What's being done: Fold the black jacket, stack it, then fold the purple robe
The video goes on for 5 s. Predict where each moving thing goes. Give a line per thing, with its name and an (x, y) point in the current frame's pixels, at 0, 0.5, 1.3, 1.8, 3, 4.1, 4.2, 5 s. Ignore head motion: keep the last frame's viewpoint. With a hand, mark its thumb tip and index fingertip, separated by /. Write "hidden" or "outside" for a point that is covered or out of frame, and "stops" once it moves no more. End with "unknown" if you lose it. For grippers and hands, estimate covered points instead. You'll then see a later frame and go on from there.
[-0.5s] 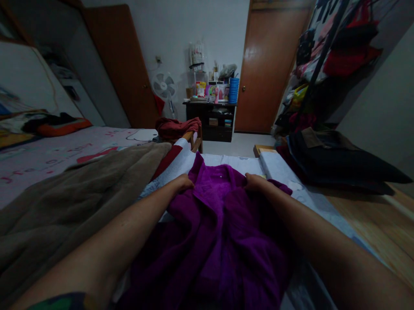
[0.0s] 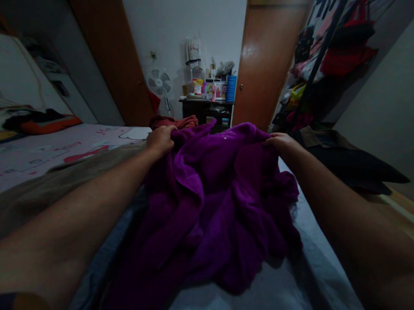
purple fleece zip-up robe: (213, 202) (213, 211) (217, 213) (212, 210) (211, 217) (217, 221) stops
left hand: (172, 142)/(178, 133) (202, 178)/(199, 171) (206, 220)/(208, 199) (185, 274)/(189, 225) (186, 255)/(204, 236) (237, 284)/(238, 282) (233, 284)/(235, 280) (207, 295)/(215, 278)
right hand: (261, 142)/(259, 141) (241, 174)/(242, 169) (241, 218)/(239, 198) (242, 263)/(235, 244) (252, 295)/(239, 257) (287, 226)/(277, 212) (302, 216)/(290, 203) (246, 299)/(238, 281)

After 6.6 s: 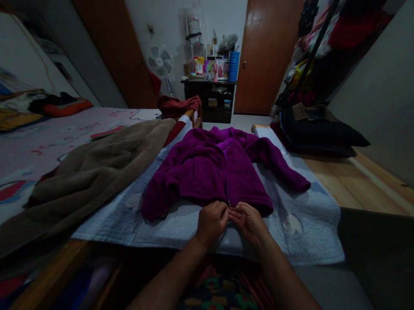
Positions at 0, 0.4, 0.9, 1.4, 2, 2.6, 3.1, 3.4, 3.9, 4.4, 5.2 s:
left hand: (227, 211)/(228, 215) (232, 220)/(232, 222) (228, 202)/(225, 203) (228, 193)/(220, 200) (230, 199)/(226, 206) (229, 198)/(226, 204) (229, 199)/(226, 206) (229, 200)/(223, 209) (229, 200)/(227, 208) (230, 201)/(224, 213) unknown
right hand: (235, 207)/(239, 207) (230, 203)/(232, 207) (232, 201)/(230, 205) (232, 203)/(233, 206) (231, 204)/(230, 208) (229, 203)/(230, 207) (230, 203)/(231, 209) (231, 204)/(231, 210) (230, 204)/(229, 209) (234, 202)/(234, 210) (234, 202)/(236, 214)

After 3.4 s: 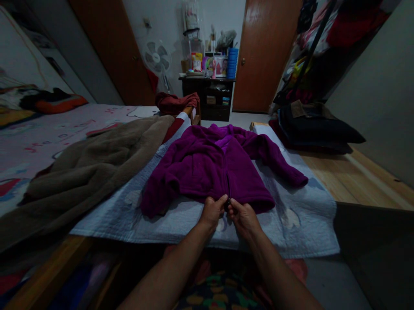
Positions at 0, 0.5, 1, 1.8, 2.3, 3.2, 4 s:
right hand: (230, 199)/(230, 205) (229, 199)/(229, 204) (233, 197)/(233, 205) (234, 197)/(235, 209) (236, 196)/(234, 207) (237, 198)/(233, 198) (235, 196)/(229, 195)

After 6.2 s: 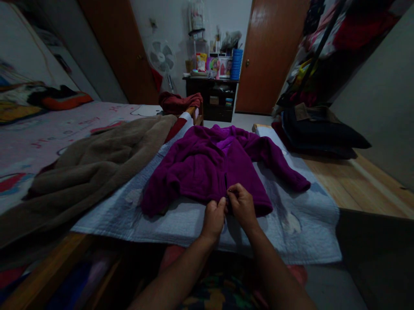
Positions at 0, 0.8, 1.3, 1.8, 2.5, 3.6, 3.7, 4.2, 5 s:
purple fleece zip-up robe: (220, 165) (220, 166) (220, 166) (220, 167) (220, 168) (220, 173) (220, 173) (220, 176) (217, 177)
left hand: (225, 197)/(226, 208) (223, 196)/(226, 210) (225, 195)/(227, 209) (226, 200)/(226, 212) (228, 209)/(228, 223) (232, 194)/(230, 194) (231, 196)/(229, 195) (232, 195)/(227, 196) (228, 154)/(231, 152)
right hand: (230, 192)/(228, 193) (231, 199)/(229, 200) (233, 197)/(232, 197) (233, 196)/(231, 198) (236, 173)/(236, 175) (236, 153)/(235, 154) (237, 149)/(235, 149) (238, 138)/(237, 138) (234, 141)/(231, 141)

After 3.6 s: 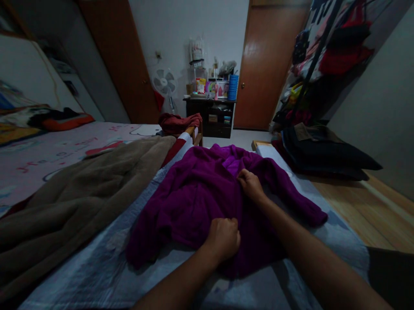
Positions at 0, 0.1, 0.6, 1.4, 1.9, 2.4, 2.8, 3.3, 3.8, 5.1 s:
left hand: (237, 231)/(235, 230) (236, 233)/(234, 232) (238, 234)/(231, 233) (230, 178)/(233, 176) (231, 186)/(235, 177) (231, 188)/(235, 179) (231, 187)/(233, 178) (233, 182)/(231, 177) (229, 187)/(228, 175) (194, 223)/(194, 204)
right hand: (239, 178)/(238, 179) (239, 173)/(238, 174) (240, 160)/(239, 160) (235, 163)/(233, 163) (234, 149)/(233, 150) (237, 142)/(237, 142) (239, 143)/(239, 141) (251, 160)/(256, 158) (272, 173)/(272, 165) (251, 217)/(257, 203)

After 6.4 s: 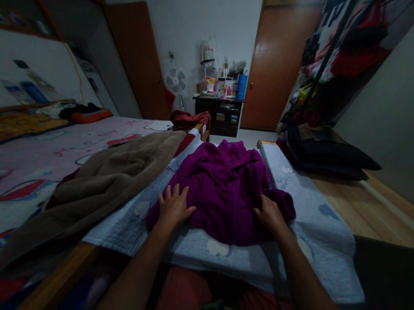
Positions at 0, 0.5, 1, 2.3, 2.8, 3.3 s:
purple fleece zip-up robe: (223, 189) (223, 189) (230, 187) (236, 173) (236, 179) (228, 187)
left hand: (192, 206)/(188, 187) (188, 200)/(192, 191) (215, 193)/(220, 179) unknown

